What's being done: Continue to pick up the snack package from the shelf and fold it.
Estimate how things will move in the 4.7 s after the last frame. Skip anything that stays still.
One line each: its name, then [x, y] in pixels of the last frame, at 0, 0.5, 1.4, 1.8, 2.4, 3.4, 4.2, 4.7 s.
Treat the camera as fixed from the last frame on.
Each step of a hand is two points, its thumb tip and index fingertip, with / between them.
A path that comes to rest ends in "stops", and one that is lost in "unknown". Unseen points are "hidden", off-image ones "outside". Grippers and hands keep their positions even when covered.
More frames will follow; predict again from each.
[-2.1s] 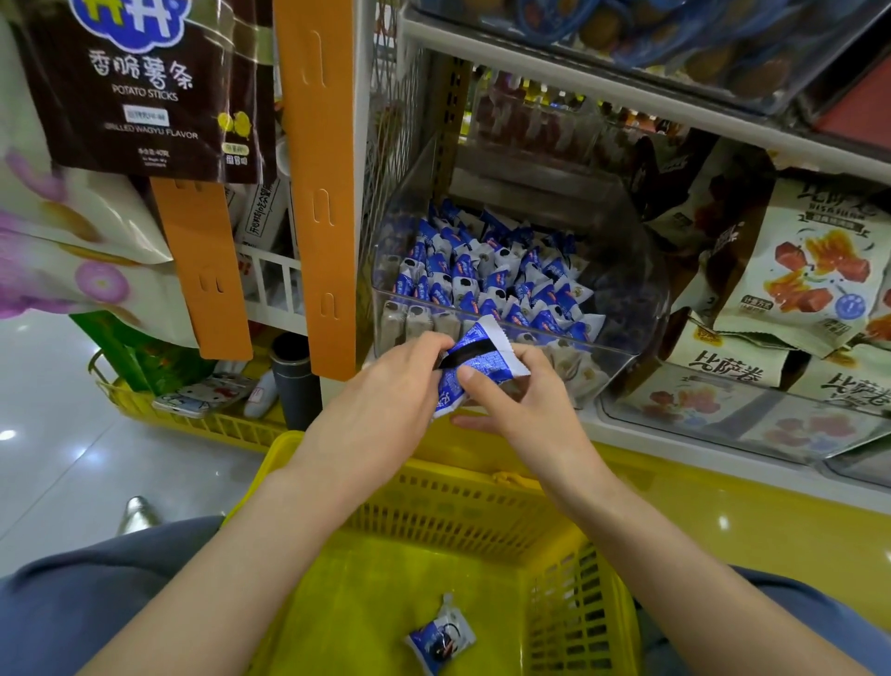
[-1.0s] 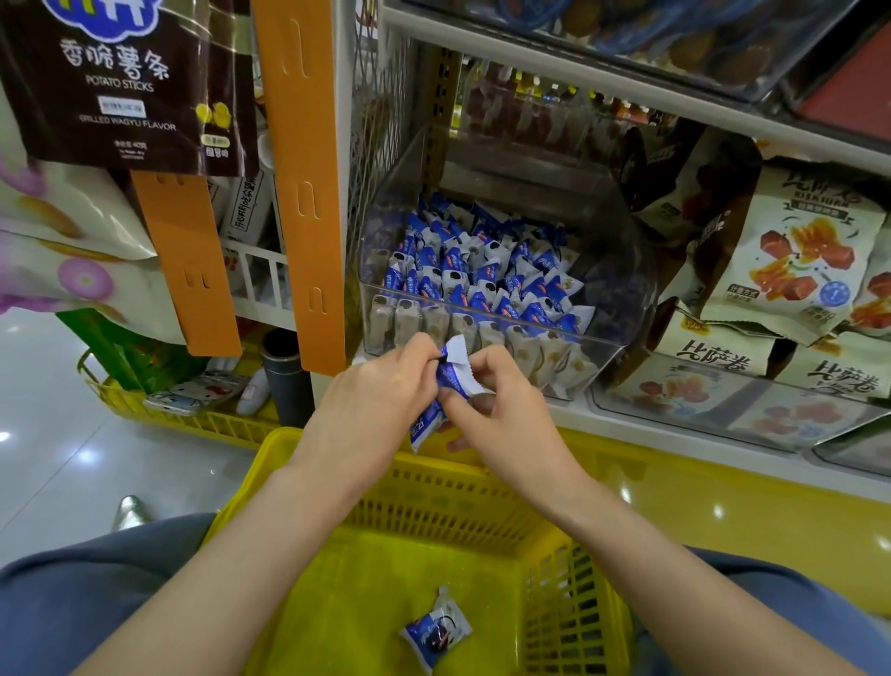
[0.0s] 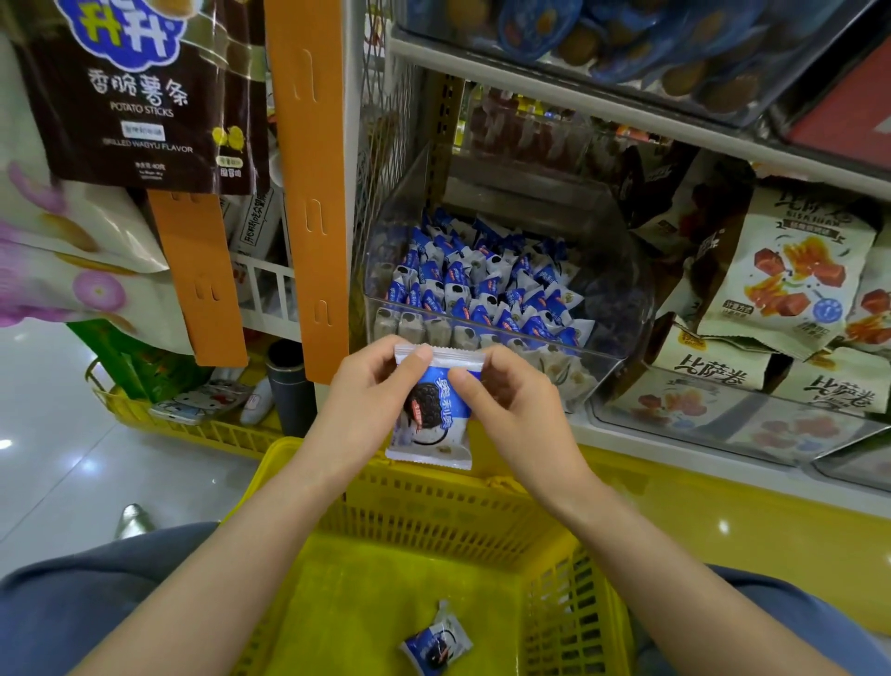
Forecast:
blue and white Oreo snack packet: [433, 406] [434, 365] [362, 254] [374, 270] [420, 313] [375, 292] [373, 243] [375, 240]
blue and white Oreo snack packet: hidden hidden hidden [492, 195] [470, 318] [503, 205] [469, 218] hidden
left hand: [430, 341]/[439, 370] [435, 341]/[441, 333] [358, 248]/[371, 239] [368, 267]/[380, 261] [399, 308]/[425, 313] [366, 282]/[364, 266] [369, 239]/[368, 216] [373, 238]/[373, 215]
right hand: [449, 368]/[452, 376] [454, 362]/[449, 354] [484, 219]/[487, 224] [506, 160]/[511, 180] [452, 274]/[451, 282] [504, 196]/[513, 209] [467, 226]/[480, 227] [444, 226]/[455, 234]

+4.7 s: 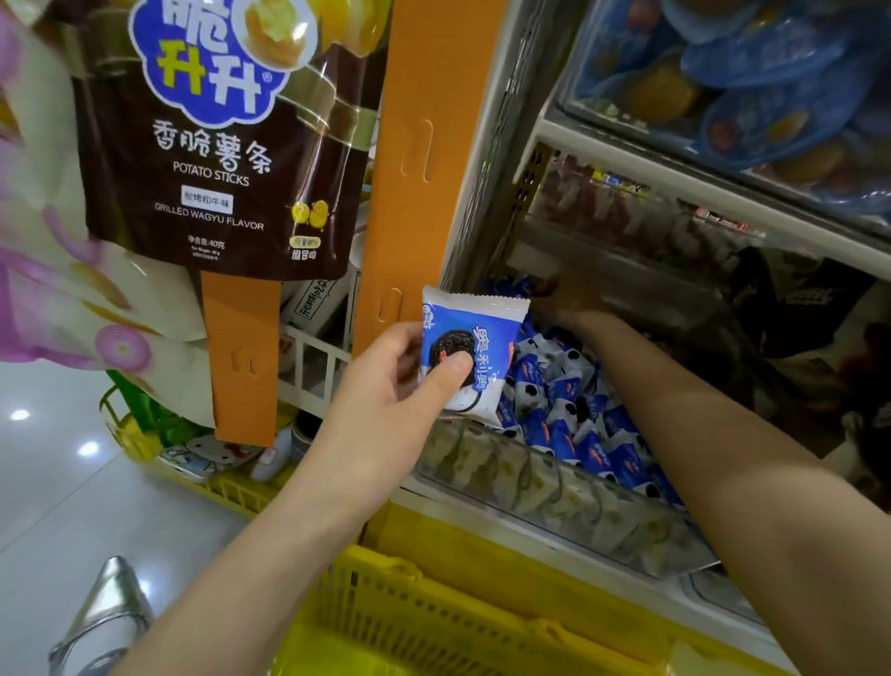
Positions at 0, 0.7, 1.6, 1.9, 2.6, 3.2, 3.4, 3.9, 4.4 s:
blue and white Oreo snack packet: [469, 354] [505, 445] [522, 615] [543, 536] [549, 555] [524, 633] [530, 630] [550, 608] [515, 550]
left hand: [466, 350]/[471, 323] [503, 430]/[509, 409] [525, 518]/[537, 541] [549, 553]/[516, 499] [493, 499]/[510, 517] [534, 540]/[534, 561] [537, 536]/[540, 561] [545, 561]/[555, 562] [506, 515]/[529, 494]
right hand: [516, 302]/[528, 313] [592, 332]/[553, 352] [530, 554]/[540, 555] [591, 502]/[591, 521] [571, 521]/[557, 516] [535, 551]/[526, 552] [546, 547]/[541, 569] [579, 518]/[576, 555] [521, 554]/[539, 499]

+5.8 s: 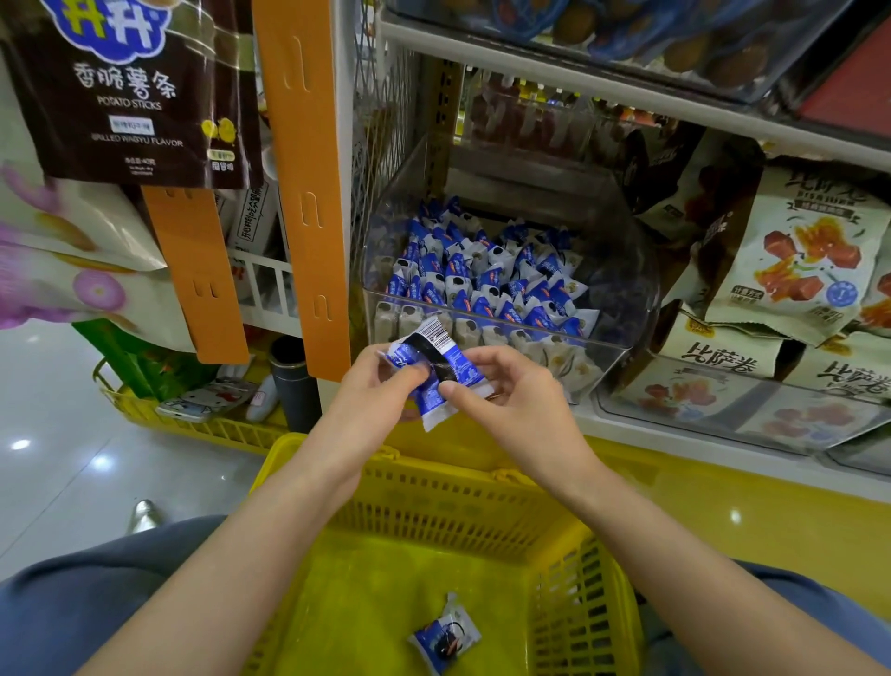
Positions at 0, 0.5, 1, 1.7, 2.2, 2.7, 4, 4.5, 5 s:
blue and white Oreo snack packet: [437, 371] [437, 373] [446, 397] [461, 353] [424, 381] [457, 370] [393, 256] [392, 303] [411, 343]
blue and white Oreo snack packet: hidden hidden hidden hidden hidden hidden [505, 215] [482, 250] [428, 304]
left hand: [424, 358]/[420, 340] [422, 339]/[439, 334] [432, 342]/[450, 353] [450, 356]/[441, 344] [424, 344]/[431, 356] [461, 362]/[460, 350] [391, 251]/[391, 240] [380, 287]/[390, 298] [426, 317]/[428, 287]
right hand: [437, 382]/[450, 356] [446, 409]/[432, 397] [456, 355]/[450, 350] [488, 333]/[486, 346] [434, 392]/[446, 345] [476, 345]/[475, 347] [498, 207]/[504, 216] [486, 223]/[488, 224] [459, 297]/[453, 286]

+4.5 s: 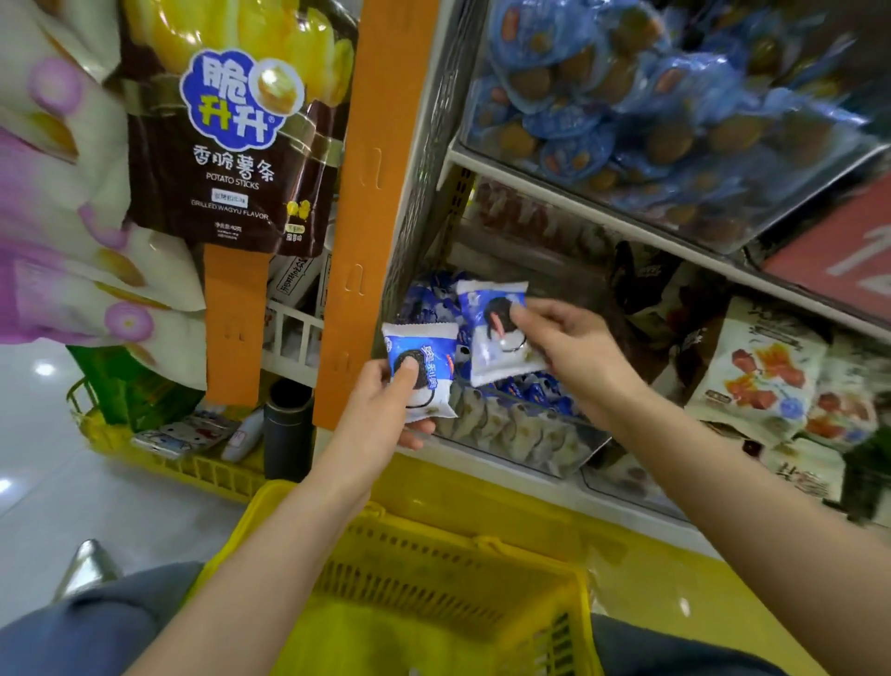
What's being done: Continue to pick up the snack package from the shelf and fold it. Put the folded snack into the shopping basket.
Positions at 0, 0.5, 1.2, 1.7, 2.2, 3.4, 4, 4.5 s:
blue and white Oreo snack packet: [420, 369] [440, 418] [406, 357] [415, 337] [443, 378] [503, 506] [482, 535] outside
blue and white Oreo snack packet: [500, 330] [457, 376] [525, 277] [493, 293] hidden hidden hidden hidden
left hand: [412, 354]/[419, 364] [461, 390]/[457, 360] [416, 343]/[418, 344] [422, 327]/[421, 328] [446, 364]/[446, 350] [487, 457]/[494, 459] [464, 490]/[473, 509] [462, 646]/[455, 663]
right hand: [508, 309]/[505, 308] [487, 373]/[478, 361] [529, 276]/[522, 290] [490, 297]/[497, 299] [498, 277]/[480, 284] [510, 439]/[506, 442] [475, 523]/[474, 516] [586, 644]/[577, 637]

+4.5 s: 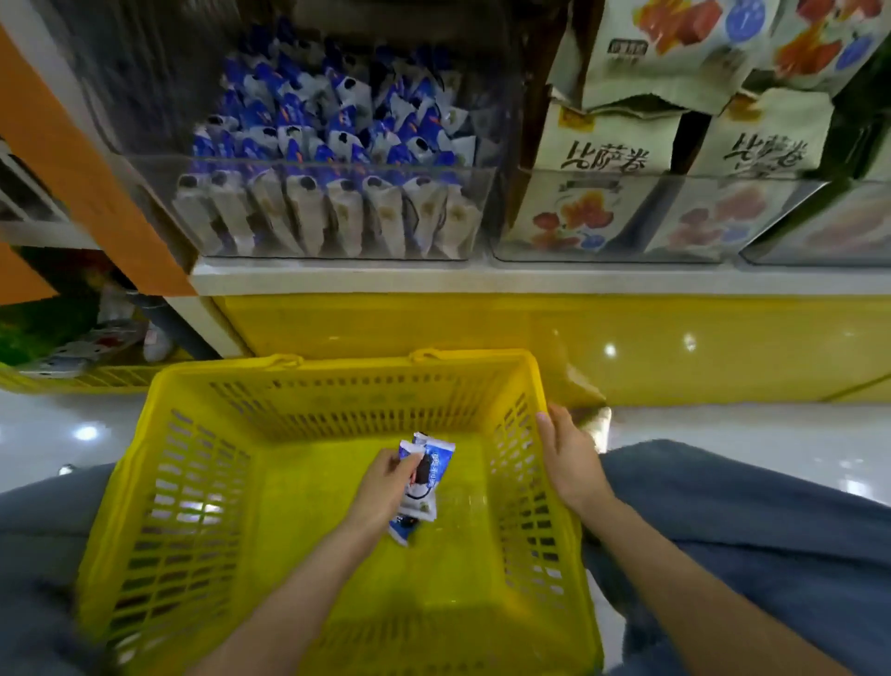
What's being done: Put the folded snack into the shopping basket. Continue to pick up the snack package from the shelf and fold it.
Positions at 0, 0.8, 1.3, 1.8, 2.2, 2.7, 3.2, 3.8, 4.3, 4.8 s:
blue and white Oreo snack packet: [423, 477] [450, 488] [425, 502] stops
blue and white Oreo snack packet: hidden hidden hidden hidden hidden hidden outside [249, 311] [267, 322] [257, 227]
left hand: [418, 449]/[415, 464] [433, 479]/[426, 466] [390, 369]/[381, 340] [197, 156]/[204, 119] [201, 135]/[235, 132] [196, 140]/[233, 175] [119, 105]/[108, 55] [226, 248]/[230, 252] [224, 227]/[260, 254] [176, 201]/[188, 197]
right hand: [538, 413]/[535, 408] [539, 400]/[534, 396] [538, 397]/[535, 386] [319, 108]/[299, 84] outside/[366, 10] [358, 48]/[379, 47] outside [244, 244]/[239, 263] [243, 255]/[246, 257] [300, 256]/[308, 242]

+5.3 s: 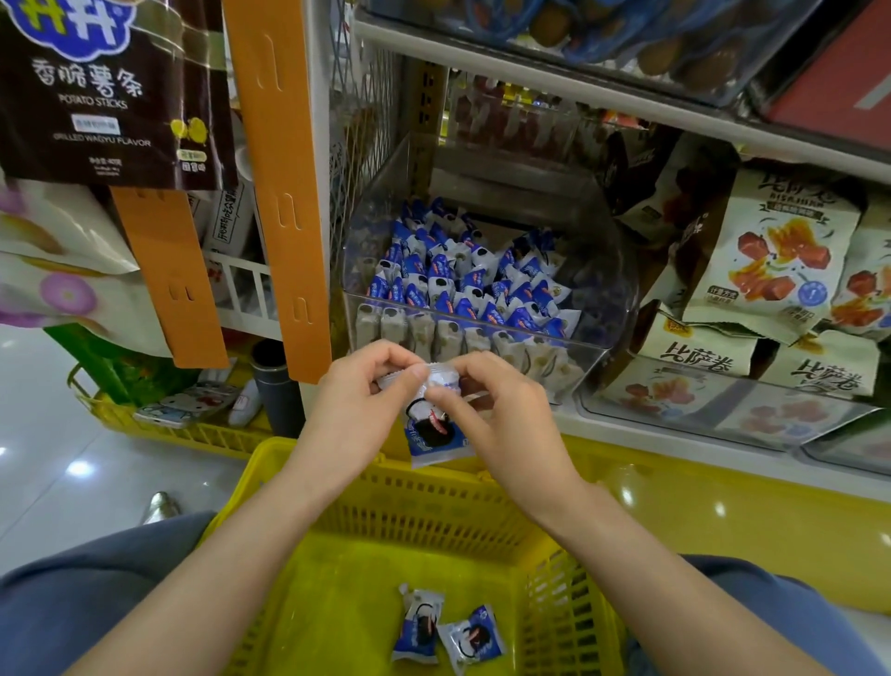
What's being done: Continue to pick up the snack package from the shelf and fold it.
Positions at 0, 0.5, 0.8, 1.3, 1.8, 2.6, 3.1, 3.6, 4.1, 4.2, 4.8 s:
blue and white Oreo snack packet: [433, 414] [427, 390] [430, 382] [456, 370] [443, 363] [486, 235] [489, 217] hidden hidden hidden hidden
blue and white Oreo snack packet: hidden hidden hidden hidden hidden hidden hidden hidden hidden [516, 238] [483, 212]
left hand: [426, 360]/[435, 367] [435, 363]/[443, 362] [423, 357]/[446, 353] [456, 363]/[442, 329] [446, 364]/[443, 305] [443, 252]/[441, 201] [430, 301]/[429, 318] [431, 301]/[428, 318] [435, 305]/[430, 318] [433, 305]/[428, 319] [432, 277]/[437, 239]
right hand: [426, 385]/[427, 376] [442, 373]/[427, 355] [415, 396]/[431, 343] [467, 354]/[440, 347] [444, 363]/[436, 344] [482, 218]/[494, 223] [485, 220]/[502, 218] [529, 207]/[530, 221] [513, 233]/[513, 224] [514, 243]/[520, 229] [490, 196]/[502, 175]

